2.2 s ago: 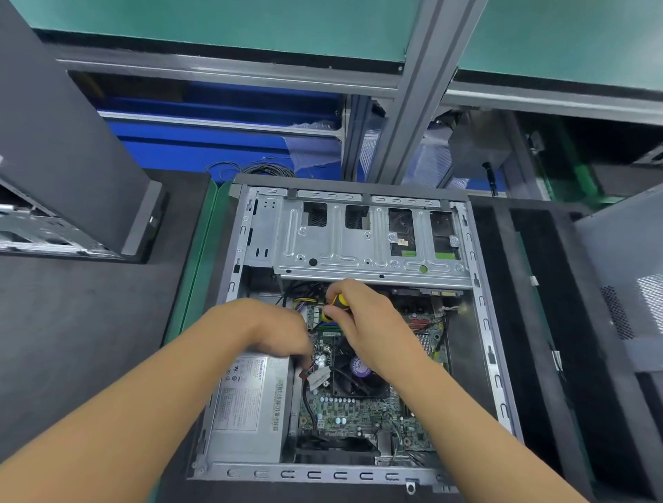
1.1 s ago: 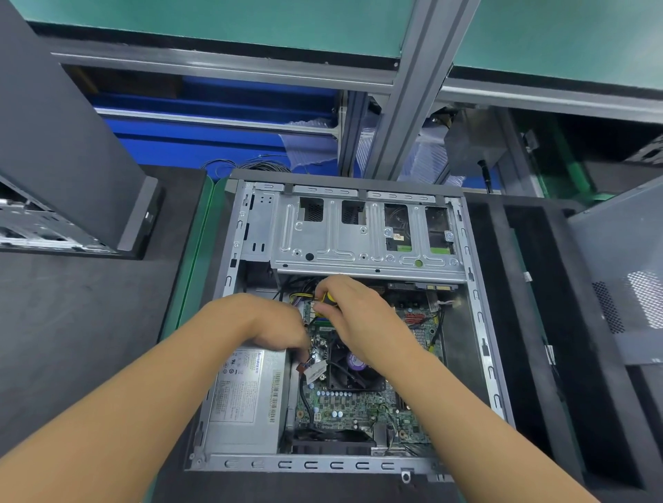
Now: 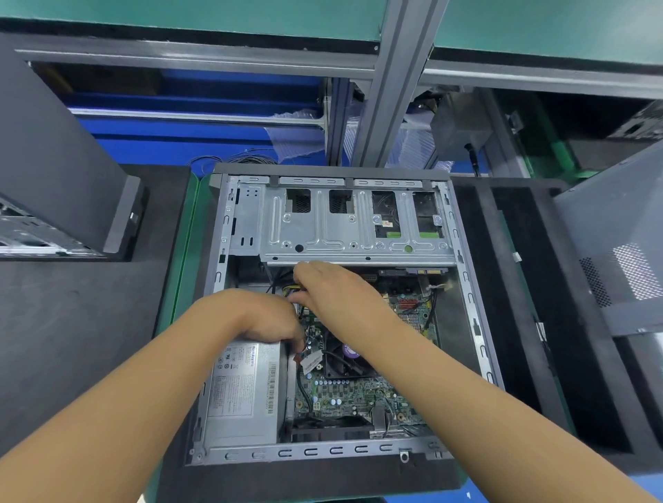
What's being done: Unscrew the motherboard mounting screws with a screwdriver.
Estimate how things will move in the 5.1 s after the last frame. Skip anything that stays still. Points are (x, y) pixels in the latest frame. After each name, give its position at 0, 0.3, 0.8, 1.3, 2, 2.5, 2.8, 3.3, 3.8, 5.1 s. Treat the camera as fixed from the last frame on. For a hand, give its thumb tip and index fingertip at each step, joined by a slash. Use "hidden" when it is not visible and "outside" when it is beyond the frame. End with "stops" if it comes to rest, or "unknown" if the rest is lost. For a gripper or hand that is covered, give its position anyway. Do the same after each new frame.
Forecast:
yellow and black screwdriver: (299, 301) (294, 304) (301, 286) (304, 284) (305, 278) stops
left hand: (301, 342)/(298, 355) (295, 315)/(279, 324) (306, 305)/(296, 301) (308, 309)/(302, 307) (313, 300)/(300, 301) (311, 295)/(301, 296) (309, 303)/(308, 296) (310, 302)/(299, 302) (308, 299)/(301, 296) (310, 296)/(295, 297)
right hand: (286, 293)/(304, 285) (287, 282)/(301, 284) (303, 293)/(293, 284) (297, 289)/(296, 282) (296, 283)/(296, 275) (298, 280)/(294, 273) (299, 280)/(298, 274) (297, 283)/(292, 277) (307, 282)/(294, 278) (287, 281)/(299, 270)

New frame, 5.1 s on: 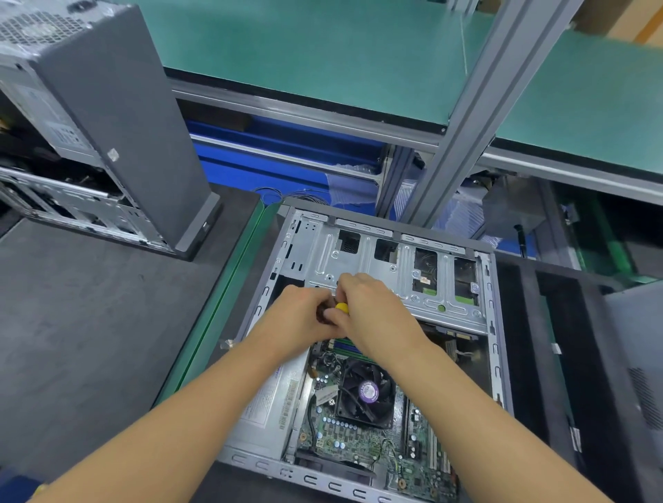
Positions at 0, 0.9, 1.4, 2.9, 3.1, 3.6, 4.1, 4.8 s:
right hand: (324, 309)/(337, 302) (320, 306)/(336, 299) (329, 307)/(337, 300) (337, 310)/(332, 298) (326, 304)/(339, 296) (329, 307)/(336, 297) (330, 308)/(336, 301) (326, 302)/(345, 297)

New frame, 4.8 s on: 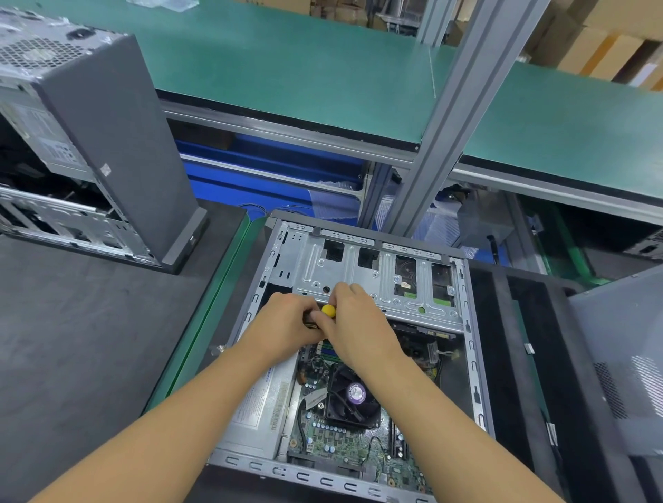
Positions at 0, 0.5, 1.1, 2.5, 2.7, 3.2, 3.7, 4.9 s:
yellow and black screwdriver: (327, 312) (326, 316) (366, 304) (620, 434) outside outside (544, 382) (440, 365)
left hand: (317, 330)/(311, 330) (315, 334)/(316, 328) (294, 306)/(316, 301) (540, 436)/(532, 438) (557, 462)/(559, 463) (551, 457)/(564, 447) (421, 373)/(423, 365) (370, 416)/(371, 360)
right hand: (314, 306)/(331, 301) (309, 314)/(322, 306) (373, 279)/(372, 285) (655, 415)/(654, 436) outside outside (581, 354)/(571, 373) (431, 346)/(437, 357)

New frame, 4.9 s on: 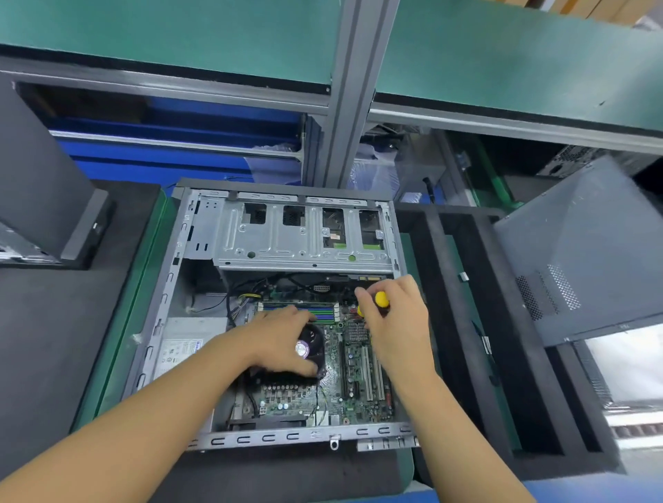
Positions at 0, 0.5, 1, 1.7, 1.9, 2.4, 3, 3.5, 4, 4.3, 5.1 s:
yellow and black screwdriver: (370, 306) (360, 305) (365, 301) (360, 305) (360, 304) (360, 306) (359, 308) (354, 300) (355, 293) (357, 295) (353, 291)
left hand: (315, 368)/(313, 315) (337, 315)/(351, 306) (348, 318)/(353, 313) (344, 314)/(352, 312) (345, 315)/(352, 311) (345, 317)/(351, 315) (344, 317)/(348, 319) (351, 315)/(363, 302) (357, 309)/(366, 305) (362, 315)/(369, 307) (352, 314)/(355, 303)
right hand: (360, 290)/(367, 300) (362, 298)/(360, 286) (367, 293)/(365, 273) (361, 298)/(359, 286) (361, 298)/(359, 286) (361, 297)/(359, 285) (351, 304)/(356, 290) (343, 288)/(352, 277) (353, 291)/(349, 284) (349, 290)/(356, 283) (357, 292)/(349, 266)

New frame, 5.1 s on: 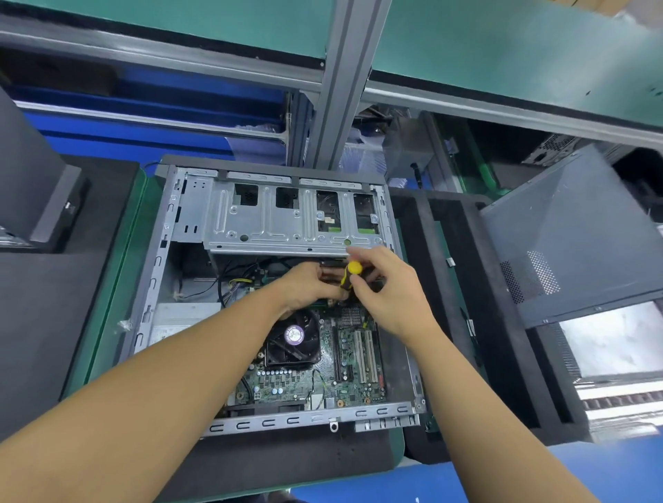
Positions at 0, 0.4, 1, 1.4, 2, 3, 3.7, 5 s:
left hand: (347, 299)/(350, 288) (353, 303)/(346, 294) (351, 298)/(346, 290) (352, 296)/(346, 287) (353, 298)/(347, 291) (298, 281)/(282, 282) (307, 283)/(290, 285) (309, 285)/(294, 286)
right hand: (354, 276)/(346, 250) (344, 275)/(341, 260) (347, 274)/(344, 267) (350, 271)/(343, 263) (342, 275)/(345, 263) (343, 272)/(353, 270) (349, 272)/(349, 256) (352, 273)/(346, 264)

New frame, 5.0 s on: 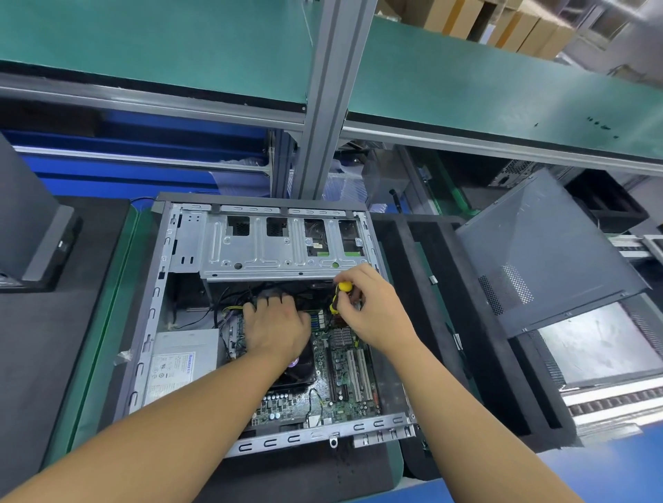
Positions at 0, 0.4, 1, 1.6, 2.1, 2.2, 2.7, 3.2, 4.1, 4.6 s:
left hand: (300, 308)/(286, 310) (296, 293)/(289, 278) (272, 287)/(276, 251) (268, 286)/(276, 250) stops
right hand: (341, 293)/(335, 285) (342, 293)/(333, 281) (340, 294)/(331, 284) (341, 301)/(336, 286) (328, 301)/(331, 301) (333, 298)/(329, 286) (336, 298)/(327, 285) (341, 295)/(333, 282) (343, 297)/(333, 276) (339, 300)/(334, 287)

